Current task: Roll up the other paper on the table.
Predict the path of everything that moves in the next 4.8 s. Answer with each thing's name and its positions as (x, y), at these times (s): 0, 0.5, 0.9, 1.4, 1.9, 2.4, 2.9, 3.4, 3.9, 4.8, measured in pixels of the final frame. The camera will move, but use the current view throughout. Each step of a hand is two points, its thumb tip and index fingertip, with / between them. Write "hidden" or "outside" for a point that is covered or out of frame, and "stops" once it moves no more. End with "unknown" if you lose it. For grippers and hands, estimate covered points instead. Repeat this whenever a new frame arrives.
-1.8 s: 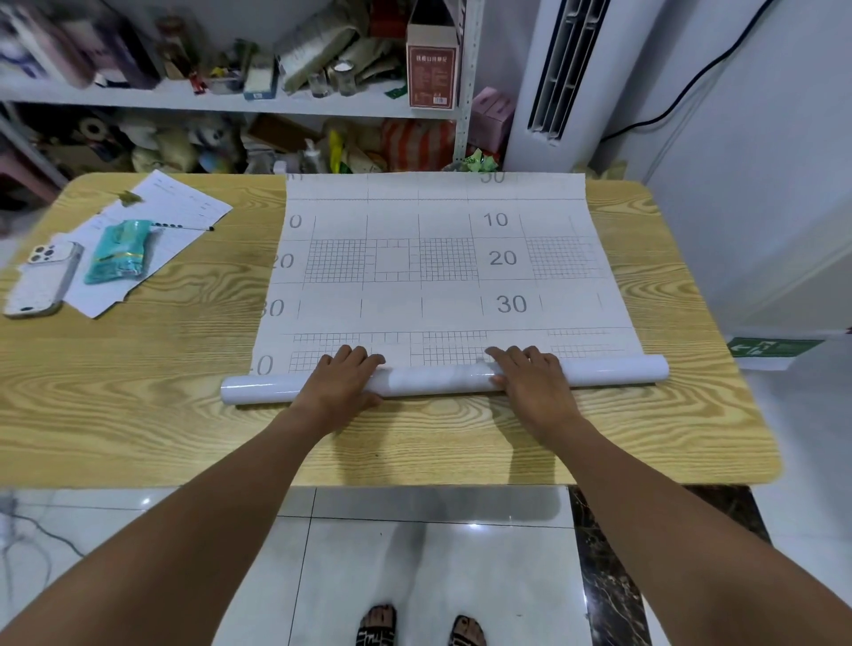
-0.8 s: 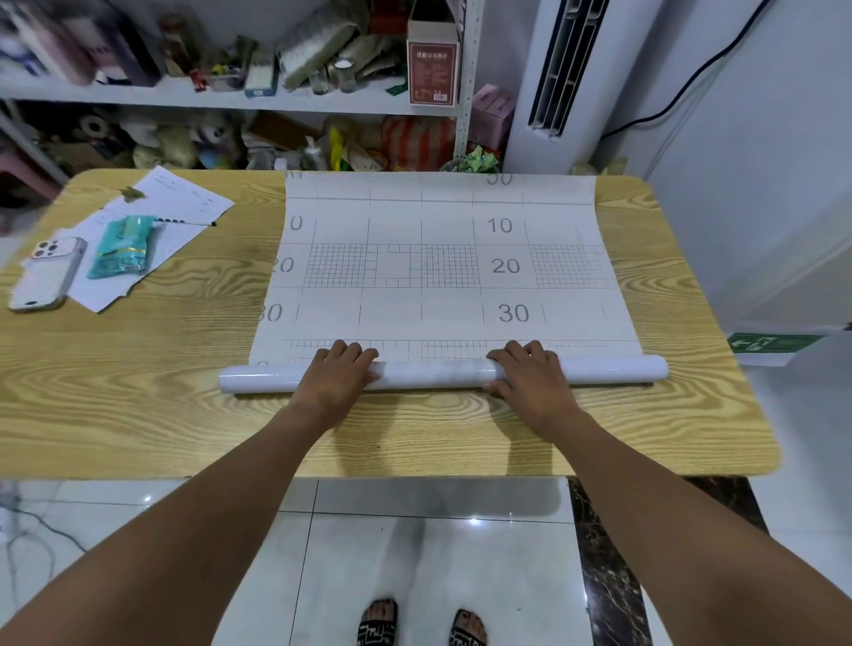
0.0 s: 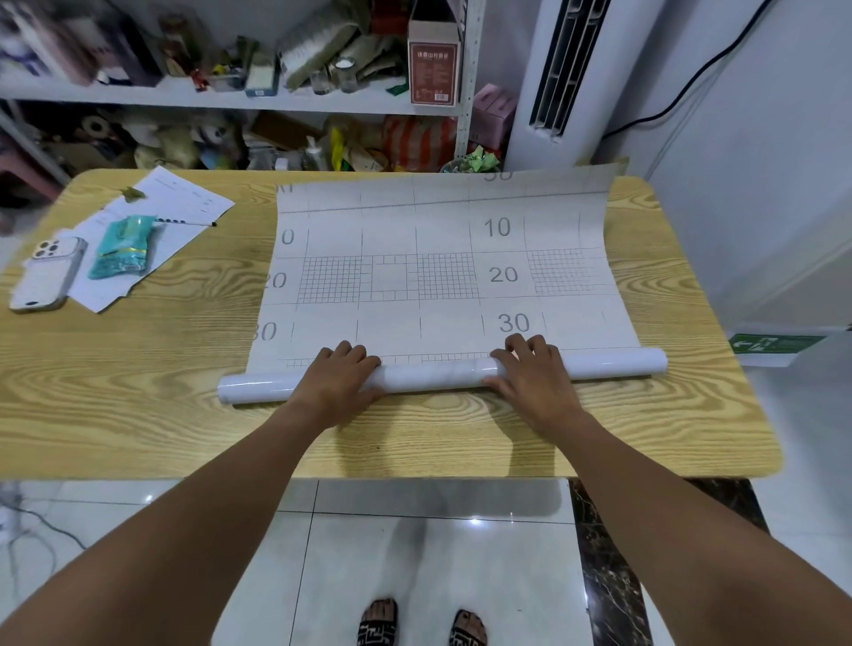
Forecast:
left hand: (384, 383)/(380, 356) (378, 373)/(376, 344) (380, 399)/(376, 360) (376, 384)/(373, 357) (382, 382)/(375, 352) (374, 384)/(367, 355) (345, 376)/(372, 334) (372, 391)/(363, 360) (378, 373)/(373, 329) (381, 408)/(372, 356)
right hand: (490, 381)/(504, 363) (491, 385)/(497, 362) (493, 374)/(493, 357) (482, 390)/(498, 360) (491, 383)/(503, 362) (491, 368)/(489, 354) (488, 398)/(499, 369) (493, 386)/(499, 369) (490, 366)/(495, 350) (494, 380)/(498, 360)

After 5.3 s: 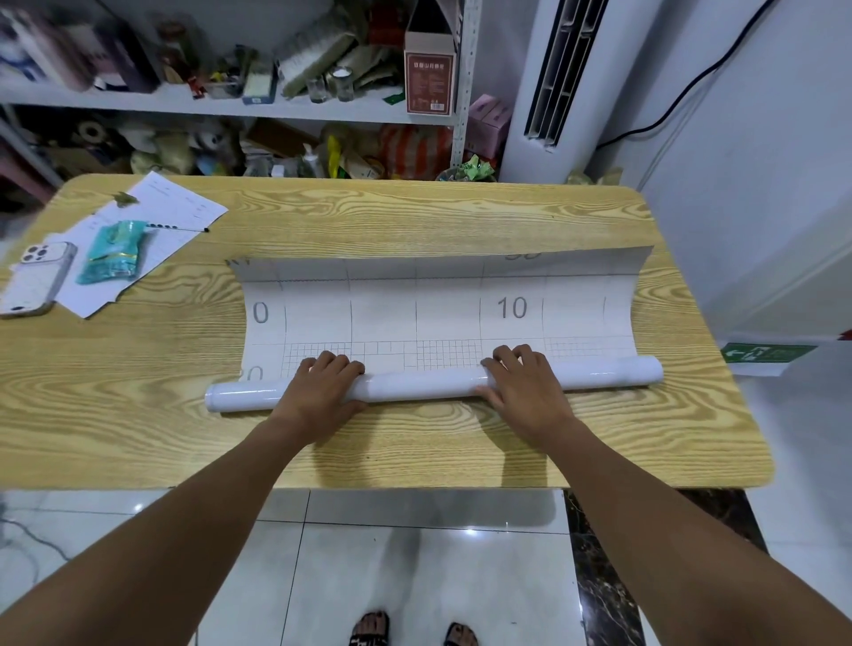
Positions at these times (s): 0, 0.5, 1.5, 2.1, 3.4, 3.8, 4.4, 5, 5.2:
left hand: (363, 401)/(359, 370) (352, 386)/(349, 368) (352, 388)/(350, 371) (348, 405)/(345, 360) (350, 389)/(343, 347) (345, 381)/(342, 365) (354, 381)/(348, 355) (350, 391)/(343, 365) (345, 385)/(335, 377)
right hand: (479, 386)/(494, 372) (477, 390)/(485, 366) (469, 400)/(479, 370) (467, 386)/(471, 368) (457, 379)/(467, 354) (453, 378)/(470, 363) (455, 380)/(463, 358) (450, 378)/(461, 350) (448, 394)/(462, 358)

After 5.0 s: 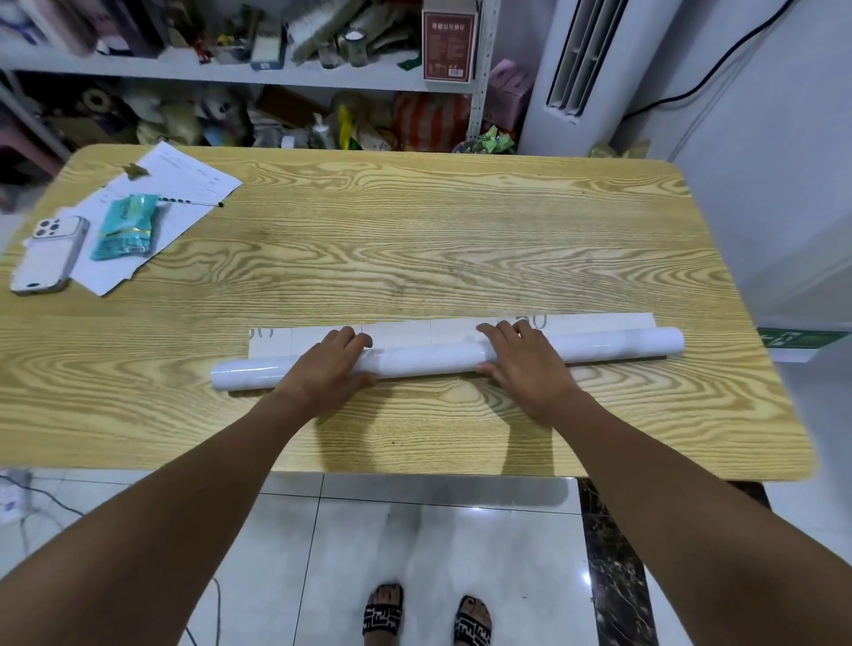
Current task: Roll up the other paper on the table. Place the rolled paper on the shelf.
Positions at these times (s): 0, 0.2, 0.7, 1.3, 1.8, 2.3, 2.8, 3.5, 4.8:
white glossy paper roll with grid backing: (447, 358) (449, 360) (448, 352) (445, 332) (446, 322) (443, 248) outside hidden outside
left hand: (375, 375)/(366, 348) (370, 369)/(358, 360) (375, 368)/(358, 342) (379, 347)/(370, 314) (369, 335)/(367, 304) (331, 263)/(330, 229) (13, 26)/outside unknown
right hand: (478, 364)/(488, 334) (475, 379)/(489, 342) (484, 368)/(490, 340) (463, 344)/(475, 317) (458, 332)/(486, 310) (458, 261)/(493, 233) outside unknown

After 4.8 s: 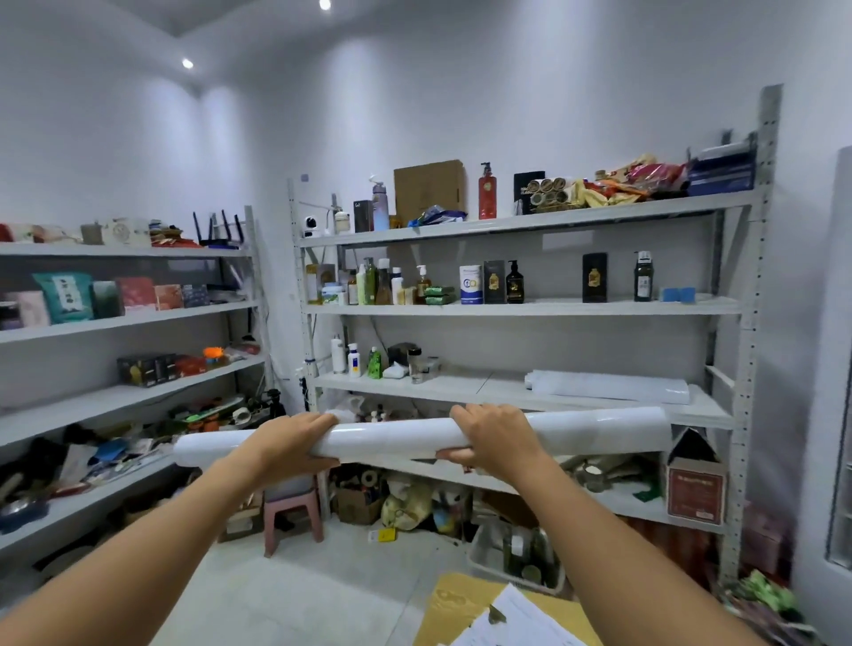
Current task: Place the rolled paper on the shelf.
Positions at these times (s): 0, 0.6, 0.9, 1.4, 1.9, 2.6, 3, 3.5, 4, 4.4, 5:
white glossy paper roll with grid backing: (426, 438) (441, 399) (463, 393) (435, 376) (426, 364) (465, 336) (487, 334) (503, 340) (534, 352) (582, 370) (598, 393)
left hand: (339, 455)/(341, 423) (381, 406)/(382, 384) (405, 400)/(405, 384) (392, 377)/(397, 364) (391, 368)/(396, 356) (441, 339)/(441, 331) (465, 336)/(467, 329) (481, 340)/(481, 334) (510, 352)/(510, 346) (555, 370)/(554, 363) (572, 395)/(575, 385)
right hand: (439, 461)/(470, 433) (452, 405)/(472, 386) (466, 402)/(491, 386) (435, 388)/(458, 377) (425, 370)/(446, 359) (471, 341)/(486, 334) (494, 339)/(508, 333) (508, 344)/(522, 339) (540, 356)/(555, 351) (588, 371)/(600, 365) (603, 395)/(613, 393)

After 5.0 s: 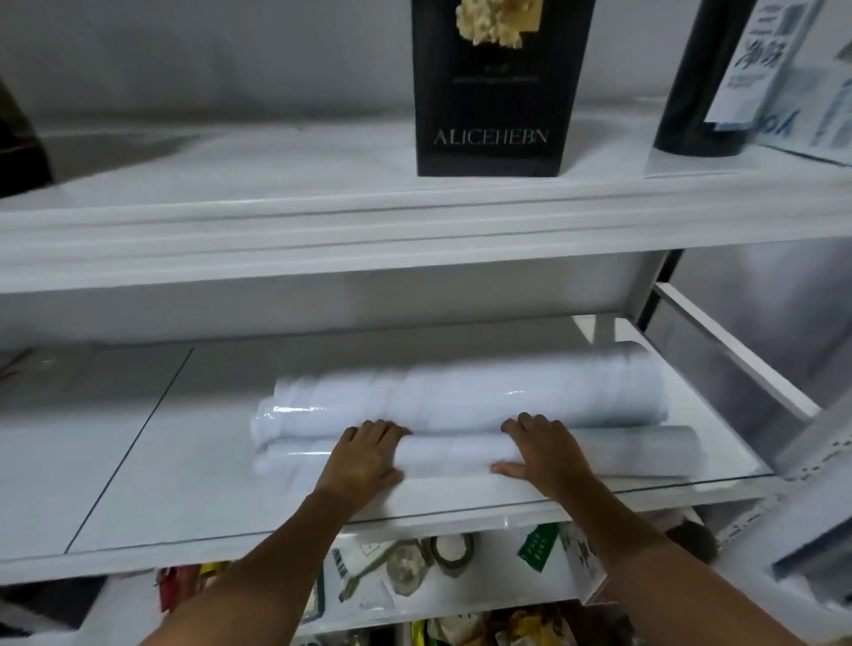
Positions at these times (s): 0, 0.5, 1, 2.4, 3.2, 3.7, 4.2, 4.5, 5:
white glossy paper roll with grid backing: (471, 454) (472, 435) (473, 432) (476, 426) (476, 423) (479, 431) stops
left hand: (401, 479)/(408, 435) (397, 484)/(395, 423) (387, 486)/(389, 423) (396, 477)/(391, 420) (403, 449)/(397, 395) (410, 454)/(405, 403) (409, 458)/(405, 414) (409, 469)/(405, 407) (413, 455)/(402, 403)
right hand: (488, 466)/(506, 432) (492, 460)/(503, 416) (495, 465)/(500, 408) (502, 457)/(494, 401) (492, 450)/(490, 388) (498, 459)/(496, 399) (503, 463)/(499, 408) (498, 444)/(495, 400) (496, 448)/(500, 400)

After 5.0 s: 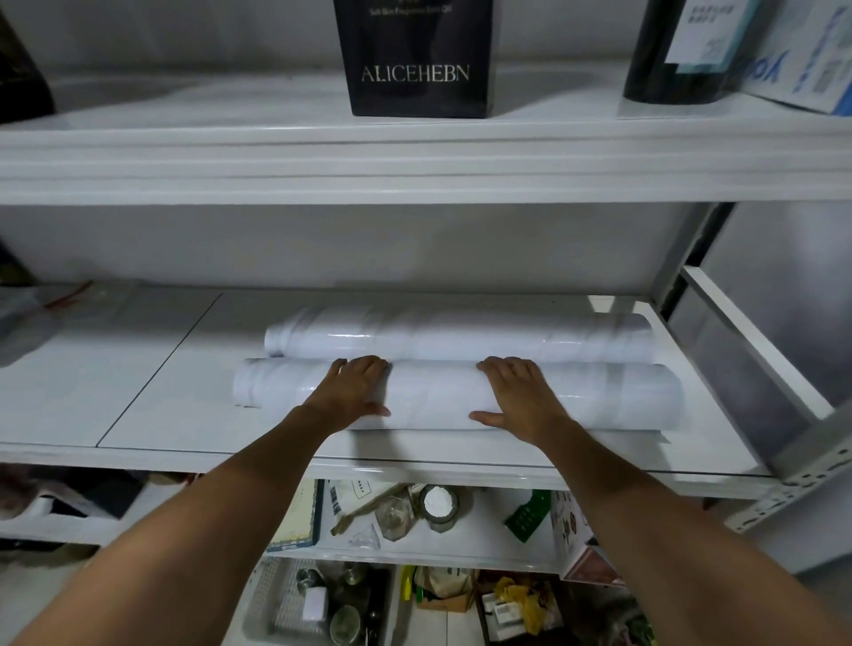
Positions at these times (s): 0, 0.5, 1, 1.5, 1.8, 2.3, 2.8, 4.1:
white glossy paper roll with grid backing: (455, 394) (456, 395) (457, 407) (457, 420) (460, 418) (457, 417) stops
left hand: (391, 407)/(388, 359) (372, 425)/(386, 369) (372, 441)/(390, 374) (378, 454)/(389, 387) (370, 448)/(389, 385) (378, 441)/(391, 381) (376, 447)/(385, 377) (348, 458)/(360, 388)
right hand: (471, 412)/(484, 367) (469, 429)/(482, 371) (461, 452)/(474, 378) (456, 441)/(468, 386) (463, 437)/(478, 383) (459, 430)/(474, 381) (460, 436)/(474, 378) (466, 439)/(470, 381)

